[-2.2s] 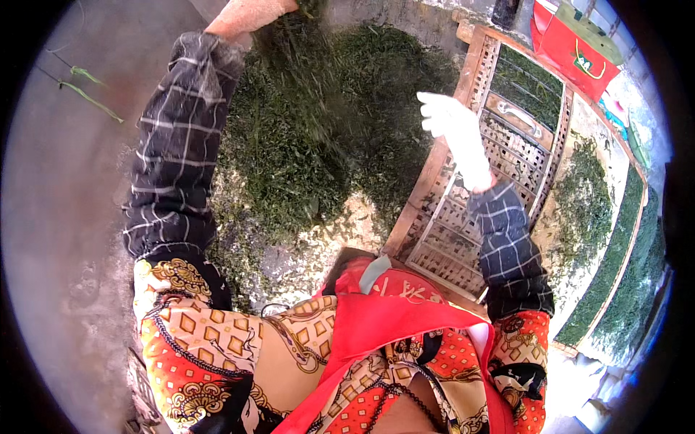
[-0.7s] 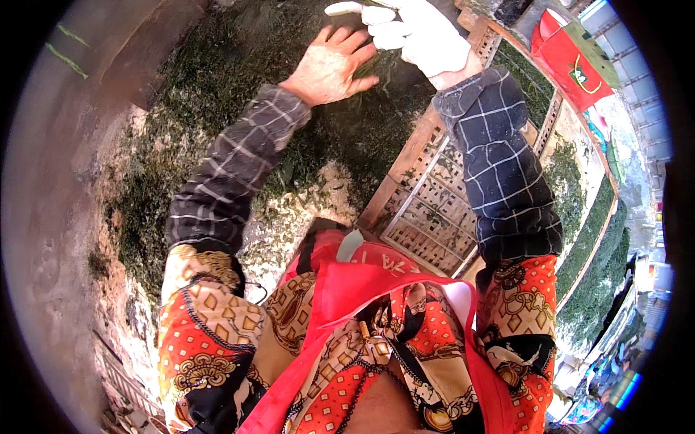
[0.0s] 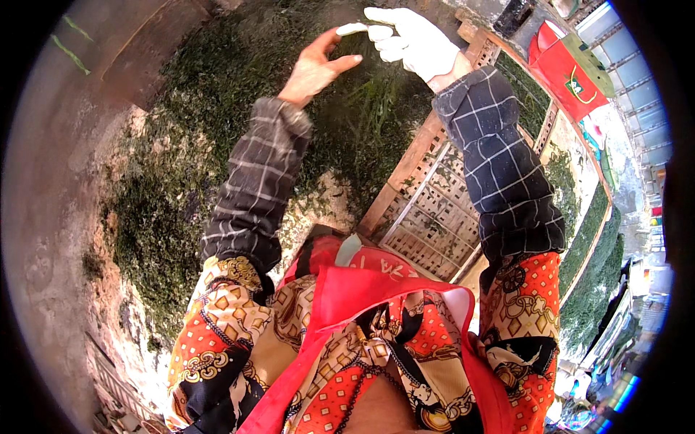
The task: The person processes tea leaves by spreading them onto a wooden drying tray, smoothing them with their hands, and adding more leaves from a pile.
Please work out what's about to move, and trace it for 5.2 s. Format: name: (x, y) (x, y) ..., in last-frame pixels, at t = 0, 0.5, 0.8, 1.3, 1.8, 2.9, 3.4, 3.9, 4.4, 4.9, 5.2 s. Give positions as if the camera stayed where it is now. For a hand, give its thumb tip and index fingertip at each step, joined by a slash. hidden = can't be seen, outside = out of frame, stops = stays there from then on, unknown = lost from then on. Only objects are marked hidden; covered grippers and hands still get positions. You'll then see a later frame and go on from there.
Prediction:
bunch of long green leaves: (375, 87) (386, 40) outside (459, 73) (460, 142) (487, 138) (499, 149) (490, 139) (497, 151) stops
left hand: (356, 56)/(344, 34) (333, 136)/(337, 134) (343, 159)/(340, 142) (418, 133)/(409, 129) (448, 119)/(441, 132) (465, 140)/(476, 127) (467, 140)/(480, 133) (458, 134)/(477, 129) (464, 145)/(480, 134) (459, 142)/(475, 130) (455, 139)/(472, 128)
right hand: (385, 1)/(358, 8) outside unknown

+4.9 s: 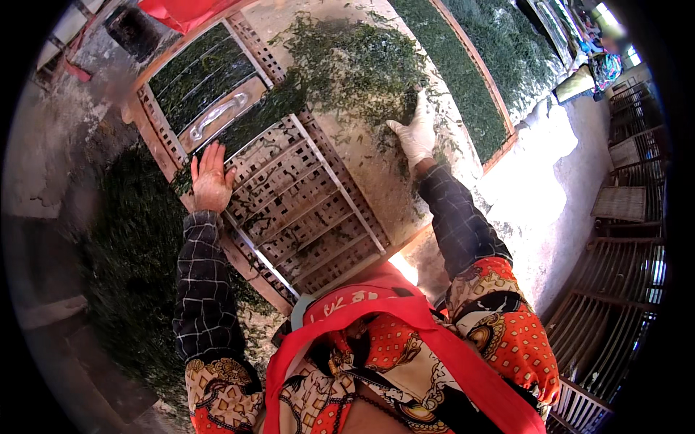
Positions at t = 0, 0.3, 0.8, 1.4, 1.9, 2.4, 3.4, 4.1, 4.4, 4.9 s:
bunch of long green leaves: (250, 125) (250, 125) (250, 125) (250, 125) (250, 125) (250, 125) (250, 125) (240, 133) stops
small clump of green leaf scraps: hidden hidden (391, 75) outside (231, 126) hidden hidden hidden hidden hidden
left hand: (228, 171)/(220, 148) (225, 176)/(216, 152) (225, 174)/(216, 150) (220, 162)/(217, 140) (221, 120)/(220, 113) (227, 151)/(223, 141) (209, 168)/(205, 161) (197, 163)/(195, 157) (202, 140)/(194, 119) (237, 167)/(221, 150)
right hand: (386, 118)/(419, 88) (387, 84)/(400, 59) (393, 83)/(394, 66) outside (235, 117)/(211, 107) (239, 137)/(233, 133) (221, 174)/(210, 156) (216, 188)/(207, 164) (217, 185)/(215, 171) (272, 117)/(256, 106)

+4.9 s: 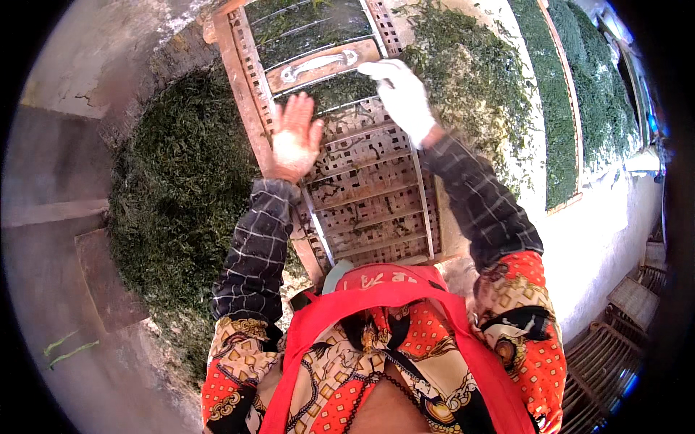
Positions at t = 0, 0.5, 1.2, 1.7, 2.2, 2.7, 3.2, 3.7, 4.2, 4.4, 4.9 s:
wooden press block with metal handle: (323, 66) (323, 66) (323, 66) (323, 66) (330, 94) (325, 91) (328, 99) stops
bunch of long green leaves: (339, 92) (331, 96) (313, 83) stops
bunch of long green leaves: hidden hidden hidden hidden hidden hidden hidden hidden (92, 238) (101, 257) (167, 239)
left hand: (325, 122)/(313, 99) (394, 120)/(384, 83) (384, 123)/(384, 100) (307, 112)/(283, 96) (297, 116)/(265, 101) (275, 157)/(243, 146) (228, 222)/(220, 206) (184, 214)/(181, 203) (45, 239)/(38, 227) (59, 246)/(49, 219) (130, 229)/(119, 204)
right hand: (381, 87)/(367, 70) (394, 76)/(392, 70) (367, 84)/(368, 74) (329, 106)/(323, 87) (320, 100)/(315, 92) (328, 89)/(324, 76) (281, 176)/(281, 168) (288, 169)/(290, 162) (228, 179)/(224, 175) (179, 176)/(173, 173) (143, 208)/(138, 221)

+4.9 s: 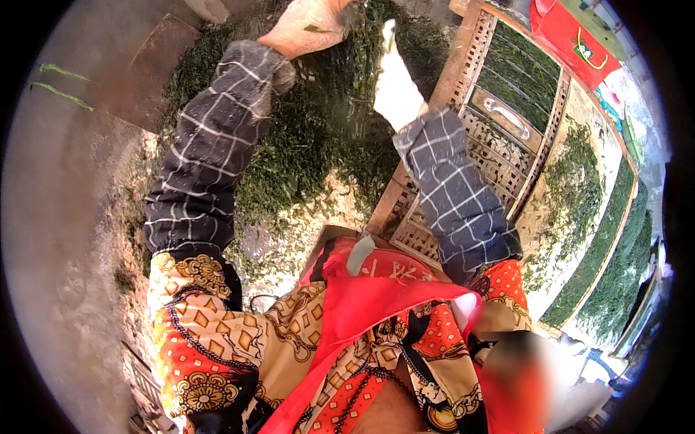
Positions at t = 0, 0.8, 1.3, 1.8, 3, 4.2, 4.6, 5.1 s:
bunch of long green leaves: (353, 65) (330, 95) (349, 53) (416, 137) (490, 143) (496, 146) stops
small clump of green leaf scraps: hidden hidden hidden hidden hidden hidden (576, 229) (631, 204)
left hand: (336, 22)/(354, 1) (339, 136)/(340, 133) (305, 110)/(301, 122) (393, 80)/(425, 89) (462, 148)/(477, 131) (469, 158)/(489, 142) (466, 158)/(487, 142) (488, 139)/(495, 129)
right hand: (380, 26)/(349, 27) (325, 34)/(314, 36) outside/(329, 2) (422, 88)/(414, 96) (507, 146)/(509, 158) (567, 218)/(592, 230) (582, 220)/(587, 216) (634, 205)/(635, 193)

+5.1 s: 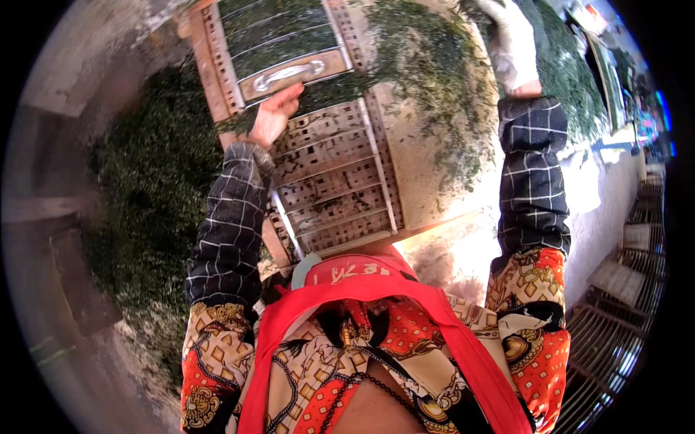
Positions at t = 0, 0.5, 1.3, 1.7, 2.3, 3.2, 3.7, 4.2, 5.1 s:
bunch of long green leaves: (312, 97) (294, 104) (302, 101) (302, 101) (302, 101) (302, 101) (300, 104) (290, 107) (290, 107)
small clump of green leaf scraps: (476, 11) (286, 101) hidden hidden hidden hidden hidden hidden hidden
left hand: (297, 103)/(299, 85) (276, 117)/(266, 104) (259, 130)/(256, 119) (248, 134)/(243, 113) (249, 102)/(244, 84) (258, 148)/(251, 117) (273, 138)/(268, 115) (294, 135)/(289, 109) (346, 118)/(346, 104)
right hand: (480, 8)/outside (296, 110)/(288, 78) (285, 124)/(278, 100) (264, 146)/(259, 117) (267, 140)/(269, 128) (275, 123)/(272, 129) (342, 66)/(336, 71) (343, 91)/(335, 81) (301, 100)/(305, 87)

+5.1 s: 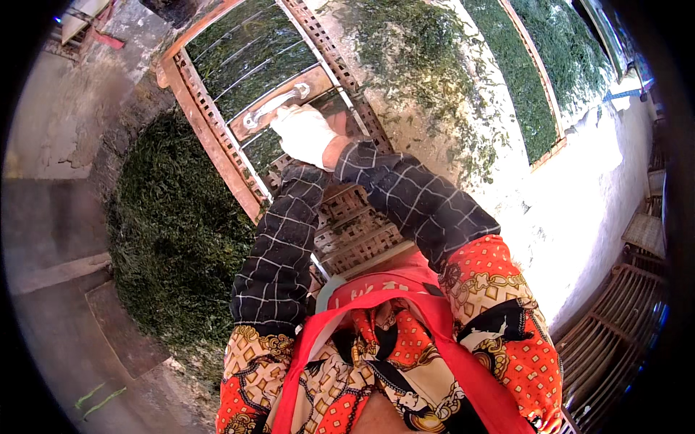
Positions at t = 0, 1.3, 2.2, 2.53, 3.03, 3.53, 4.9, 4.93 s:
wooden press block with metal handle: (280, 102) (280, 102) (280, 102) (280, 102) (287, 139) (268, 160) stops
left hand: (344, 132)/(341, 118) (337, 143)/(333, 106) (272, 161)/(257, 144) (278, 163)/(264, 146) (276, 165)/(252, 150) (239, 231)/(203, 234) (227, 233)/(208, 222) (224, 235)/(206, 224)
right hand: (294, 125)/(295, 111) (478, 145)/(485, 135) (318, 129)/(307, 115) (282, 124)/(266, 100) (283, 144)/(275, 136) (316, 124)/(305, 103) (328, 208)/(321, 206) (324, 207)/(317, 205)

